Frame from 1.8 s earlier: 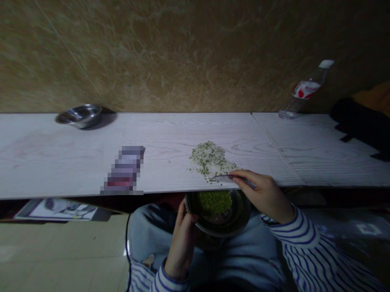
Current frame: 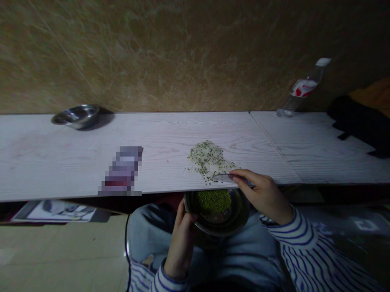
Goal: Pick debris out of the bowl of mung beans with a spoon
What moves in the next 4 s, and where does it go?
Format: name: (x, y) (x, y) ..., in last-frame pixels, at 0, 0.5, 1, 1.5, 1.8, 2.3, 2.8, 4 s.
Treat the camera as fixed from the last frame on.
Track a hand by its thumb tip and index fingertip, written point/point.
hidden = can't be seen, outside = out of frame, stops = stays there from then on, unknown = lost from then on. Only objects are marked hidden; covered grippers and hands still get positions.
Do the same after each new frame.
right hand: (237, 178)/(228, 173) (234, 177)/(225, 172) (228, 178)/(219, 175) (232, 182)/(223, 179) (224, 178)/(215, 173) (221, 160)/(213, 156) (224, 153)/(217, 149) (221, 170)/(212, 171)

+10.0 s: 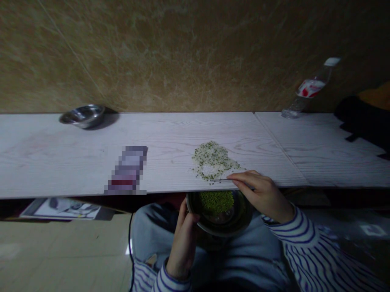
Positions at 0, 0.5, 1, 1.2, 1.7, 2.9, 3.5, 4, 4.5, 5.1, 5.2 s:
right hand: (236, 180)/(227, 178) (232, 180)/(223, 178) (233, 180)/(224, 179) (238, 182)/(228, 180) (243, 186)/(234, 183) (229, 165)/(220, 161) (230, 172)/(221, 169) (238, 181)/(228, 178) (240, 182)/(231, 179) (232, 187)/(223, 184) (232, 189)/(223, 186)

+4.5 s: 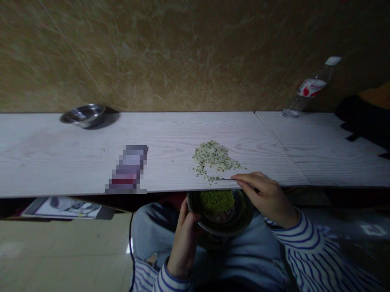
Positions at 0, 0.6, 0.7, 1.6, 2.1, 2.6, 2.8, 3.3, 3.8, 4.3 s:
right hand: (240, 182)/(231, 178) (233, 186)/(223, 183) (233, 188)/(223, 185) (244, 181)/(235, 177) (249, 183)/(239, 178) (250, 185)/(240, 182) (247, 186)/(238, 182) (245, 181)/(237, 176) (239, 185)/(231, 180) (231, 182)/(223, 178)

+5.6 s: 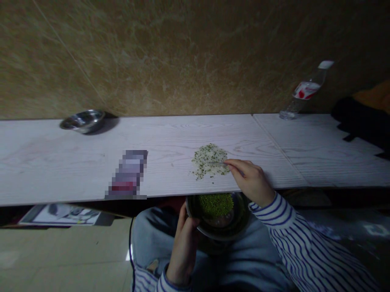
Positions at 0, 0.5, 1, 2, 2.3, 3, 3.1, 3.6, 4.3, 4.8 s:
left hand: (198, 217)/(193, 197) (194, 217)/(189, 198) (191, 220)/(186, 199) (193, 219)/(189, 198) (194, 219)/(189, 198) (198, 221)/(193, 200) stops
right hand: (231, 167)/(222, 163) (210, 153)/(202, 154) (197, 161)/(189, 167) (210, 174)/(201, 169) (210, 173)/(201, 168) (222, 154)/(214, 149) (222, 154)/(213, 149) (222, 164)/(210, 162) (230, 177)/(217, 175) (235, 183)/(222, 180)

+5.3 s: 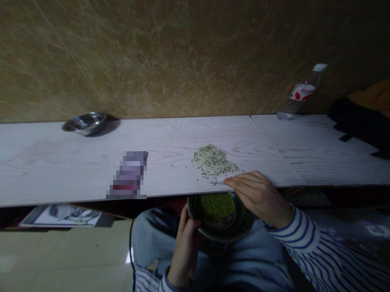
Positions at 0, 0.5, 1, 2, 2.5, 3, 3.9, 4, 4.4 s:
left hand: (200, 218)/(194, 198) (199, 219)/(194, 198) (197, 218)/(192, 198) (194, 217)/(189, 198) (191, 217)/(188, 197) (191, 216)/(187, 197) (187, 216)/(184, 198) (187, 216)/(184, 198) (183, 216)/(180, 198)
right hand: (236, 187)/(224, 183) (232, 188)/(221, 182) (227, 182)/(216, 175) (219, 191)/(207, 185) (219, 182)/(208, 174) (227, 175)/(217, 168) (219, 176)/(209, 169) (219, 174)/(209, 167) (205, 167)/(197, 162)

